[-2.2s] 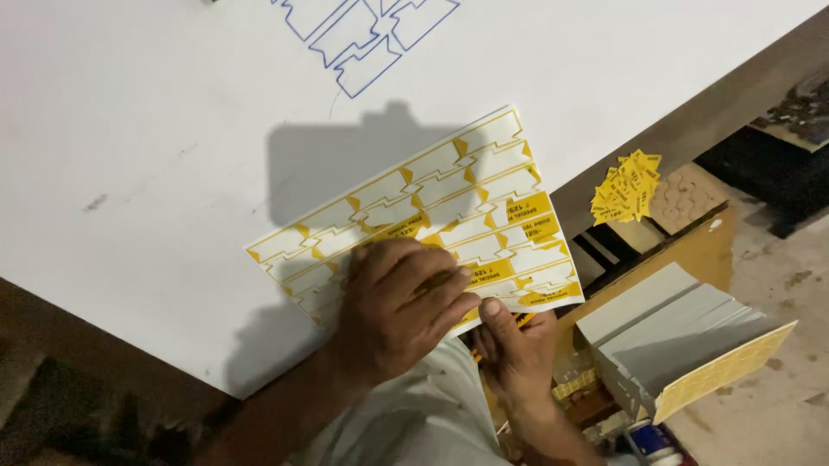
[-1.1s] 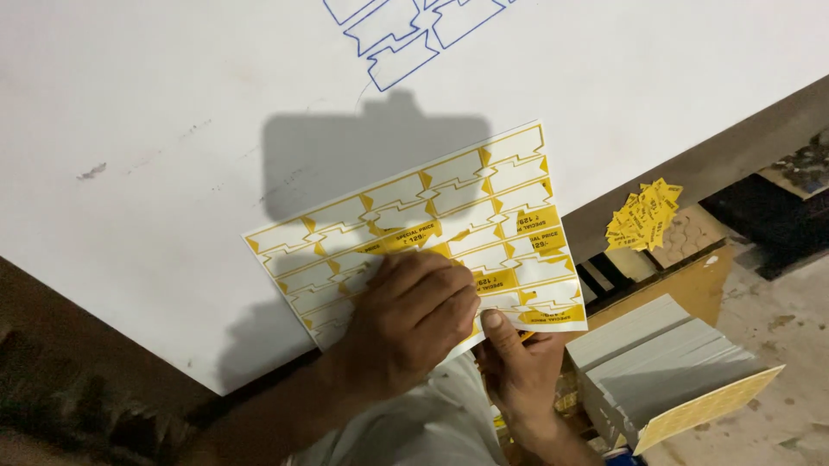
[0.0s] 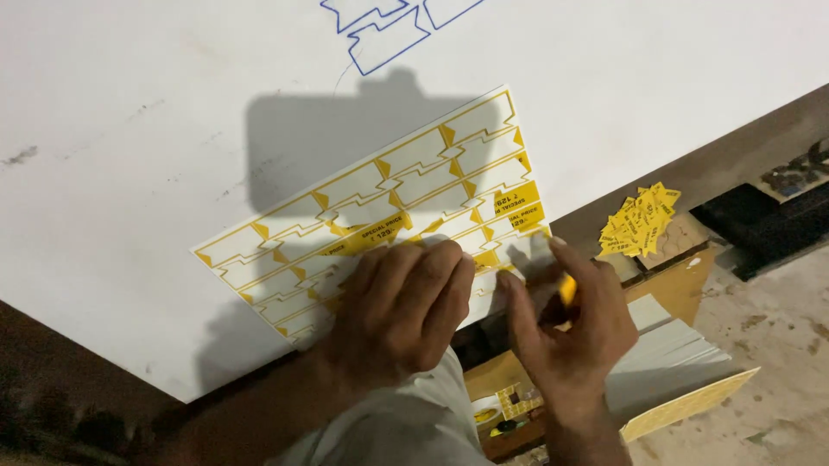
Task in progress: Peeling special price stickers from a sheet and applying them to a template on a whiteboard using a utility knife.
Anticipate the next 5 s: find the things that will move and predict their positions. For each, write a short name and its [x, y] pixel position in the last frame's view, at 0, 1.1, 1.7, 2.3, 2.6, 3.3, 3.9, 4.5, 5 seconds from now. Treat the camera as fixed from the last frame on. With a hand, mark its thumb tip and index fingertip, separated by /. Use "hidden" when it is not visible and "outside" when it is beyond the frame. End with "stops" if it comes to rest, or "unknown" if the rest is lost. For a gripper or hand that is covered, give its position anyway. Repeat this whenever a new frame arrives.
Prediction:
yellow and white sticker sheet: [389, 230] [390, 231] [389, 231] [387, 230] [387, 226] [382, 219] [376, 219] [372, 221] [382, 224]
yellow utility knife: [567, 290] [541, 295] [548, 304] [552, 303] [555, 307] [529, 271] [498, 261] [496, 253] [487, 269]
yellow price sticker piece: [484, 260] [484, 260] [488, 277] [491, 281] [495, 272] hidden hidden hidden [478, 252]
left hand: [461, 281]/[459, 259] [459, 296]/[454, 273] [460, 293]/[456, 246] [451, 300]/[454, 251] [449, 294]/[455, 247] [440, 282]/[457, 230] [448, 278]/[440, 237] [443, 275]/[439, 241] [445, 281]/[433, 262]
right hand: [519, 271]/[565, 244] [507, 272]/[530, 259] [485, 285]/[531, 244] [486, 285]/[537, 242] [485, 278]/[544, 238] [554, 267]/[534, 230] [515, 285]/[483, 258] [531, 269]/[496, 247] [514, 280]/[502, 262]

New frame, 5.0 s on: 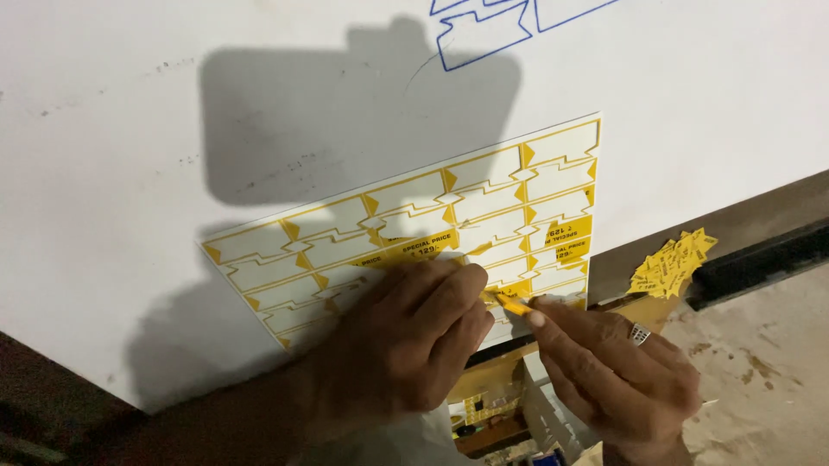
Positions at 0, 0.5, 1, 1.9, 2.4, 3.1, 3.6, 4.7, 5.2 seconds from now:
yellow and white sticker sheet: [421, 246] [423, 246] [428, 246] [423, 252] [425, 253] [420, 254] [415, 257] [466, 228] [469, 230]
yellow utility knife: [521, 309] [519, 307] [509, 320] [548, 355] [708, 350] [620, 364] [605, 387] [543, 350] [547, 354]
yellow price sticker piece: [514, 290] [514, 290] [514, 290] [513, 299] [680, 284] hidden hidden hidden hidden
left hand: [481, 321]/[473, 300] [475, 322]/[476, 298] [468, 322]/[479, 291] [491, 329]/[480, 300] [472, 326]/[480, 301] [469, 342]/[474, 309] [463, 350]/[474, 318] [468, 334]/[470, 306] [458, 327]/[474, 315]
right hand: [546, 325]/[541, 307] [548, 330]/[535, 310] [512, 359]/[515, 329] [518, 319]/[525, 303] [679, 308]/[681, 300] [578, 318]/[598, 327] [556, 344]/[582, 329] [492, 323]/[495, 312] [493, 322]/[505, 300]

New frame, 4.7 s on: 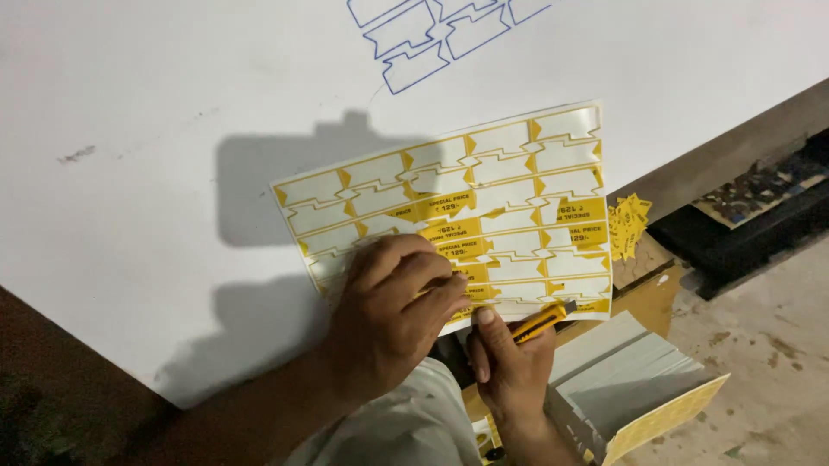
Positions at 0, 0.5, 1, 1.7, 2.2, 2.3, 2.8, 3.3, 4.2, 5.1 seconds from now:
yellow and white sticker sheet: [451, 227] [453, 228] [446, 214] [442, 217] [433, 201] [434, 201] [447, 197] stops
yellow utility knife: [536, 325] [540, 327] [608, 316] [518, 320] [642, 316] [622, 316] [504, 285] [507, 281] [504, 275] [505, 265]
left hand: [465, 309]/[462, 282] [456, 305]/[466, 288] [464, 287]/[466, 263] [467, 287]/[470, 268] [467, 278]/[468, 254] [469, 282]/[470, 249] [465, 288]/[465, 251] [461, 288]/[459, 263] [455, 278]/[457, 255] [457, 277]/[458, 256]
right hand: [488, 308]/[491, 301] [488, 306]/[497, 288] [562, 284]/[614, 258] [492, 298]/[487, 295] [601, 288]/[640, 282] [587, 283]/[606, 273] [507, 288]/[485, 253] [489, 276]/[485, 242] [533, 286]/[501, 264] [534, 272]/[501, 256]

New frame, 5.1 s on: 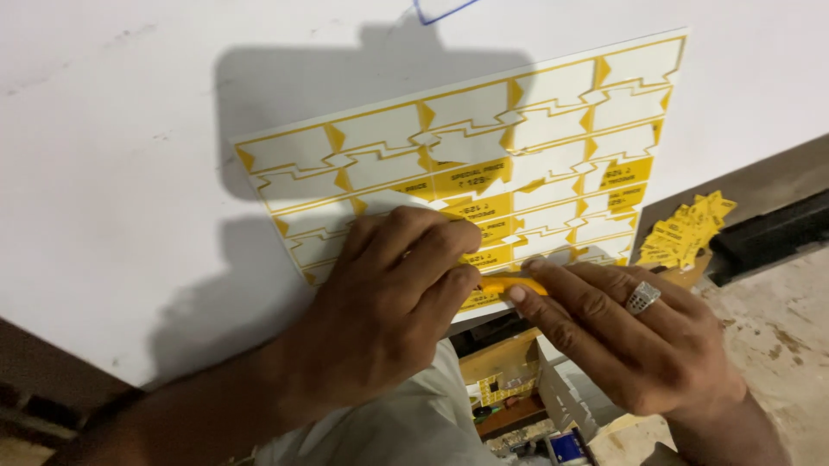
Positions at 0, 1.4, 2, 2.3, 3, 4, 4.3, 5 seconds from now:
yellow and white sticker sheet: [469, 198] [460, 197] [466, 201] [469, 202] [458, 206] [452, 216] [452, 216] [461, 233]
yellow utility knife: [523, 287] [564, 272] [569, 274] [568, 274] [557, 273] [537, 376] [548, 376] [770, 302]
yellow price sticker piece: hidden [493, 286] [493, 286] [493, 286] hidden [455, 325] [457, 346] [664, 267]
left hand: [463, 302]/[467, 275] [476, 297]/[478, 277] [457, 296]/[466, 284] [456, 300]/[464, 285] [468, 317]/[492, 287] [418, 341]/[471, 267] [431, 343]/[477, 321] [470, 315]/[494, 298]
right hand: [557, 298]/[520, 278] [581, 282]/[564, 261] [580, 280]/[568, 268] [580, 274]/[572, 268] [574, 262]/[565, 267] [459, 341]/[478, 328] [465, 355]/[525, 319] [683, 260]/[790, 241]

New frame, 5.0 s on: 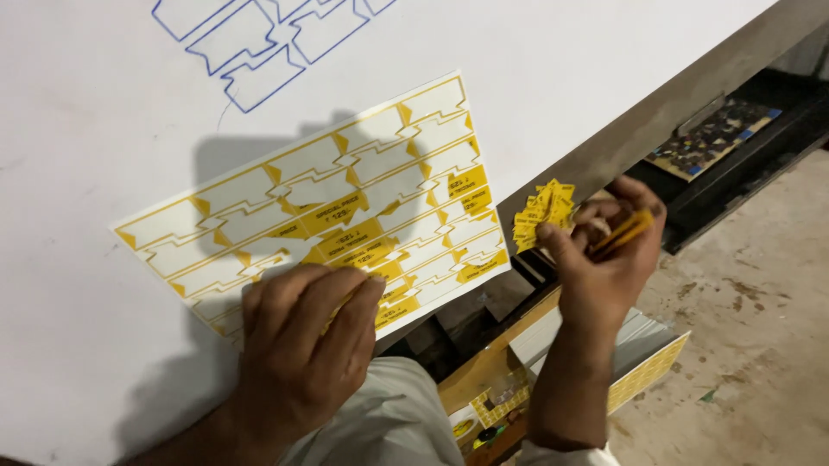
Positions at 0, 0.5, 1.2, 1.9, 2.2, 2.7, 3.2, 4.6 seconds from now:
yellow and white sticker sheet: [334, 233] [359, 232] [350, 232] [343, 238] [344, 239] [343, 242] [334, 237] [314, 222]
yellow utility knife: [622, 234] [498, 308] [474, 332] [469, 344] [471, 347] [475, 353] [518, 306] [414, 307]
left hand: [368, 304]/[375, 280] [374, 325]/[374, 291] [384, 324]/[378, 296] [362, 317]/[363, 296] [360, 314]/[365, 297] [363, 327]/[367, 297] [369, 316]/[366, 292] [360, 312]/[357, 279]
right hand: [552, 219]/[618, 182] [481, 307]/[484, 302] [430, 321]/[433, 310] [421, 322]/[423, 316] [425, 326]/[433, 313] [427, 326]/[446, 301] [455, 285]/[519, 248] [439, 344]/[423, 311]

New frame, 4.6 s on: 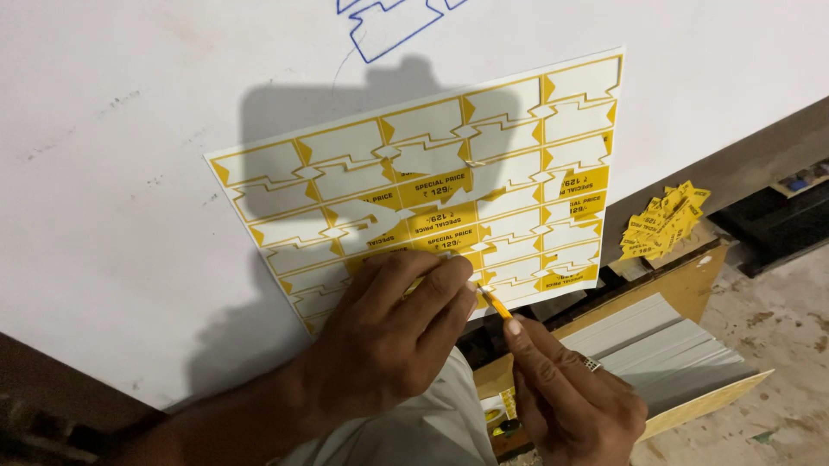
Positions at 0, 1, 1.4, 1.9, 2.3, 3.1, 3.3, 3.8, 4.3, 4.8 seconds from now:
yellow and white sticker sheet: [430, 210] [436, 209] [444, 203] [449, 201] [454, 196] [452, 190] [453, 189] [452, 190] [451, 195] [447, 189]
yellow utility knife: [503, 312] [516, 325] [545, 294] [556, 273] [531, 266] [536, 257] [540, 280] [508, 305] [512, 310] [516, 261]
left hand: [459, 315]/[464, 281] [457, 319]/[466, 271] [455, 310]/[457, 273] [444, 307]/[448, 274] [448, 296]/[444, 273] [444, 286]/[444, 258] [443, 286]/[442, 262] [437, 301]/[436, 275] [441, 297]/[440, 270] [451, 288]/[446, 266]
right hand: [521, 356]/[515, 321] [498, 300]/[534, 245] [490, 289]/[534, 220] [556, 275]/[558, 235] [542, 266]/[536, 241] [571, 234]/[535, 245] [561, 249]/[535, 246] [507, 277]/[491, 258] [516, 290]/[499, 256] [559, 253]/[526, 241]

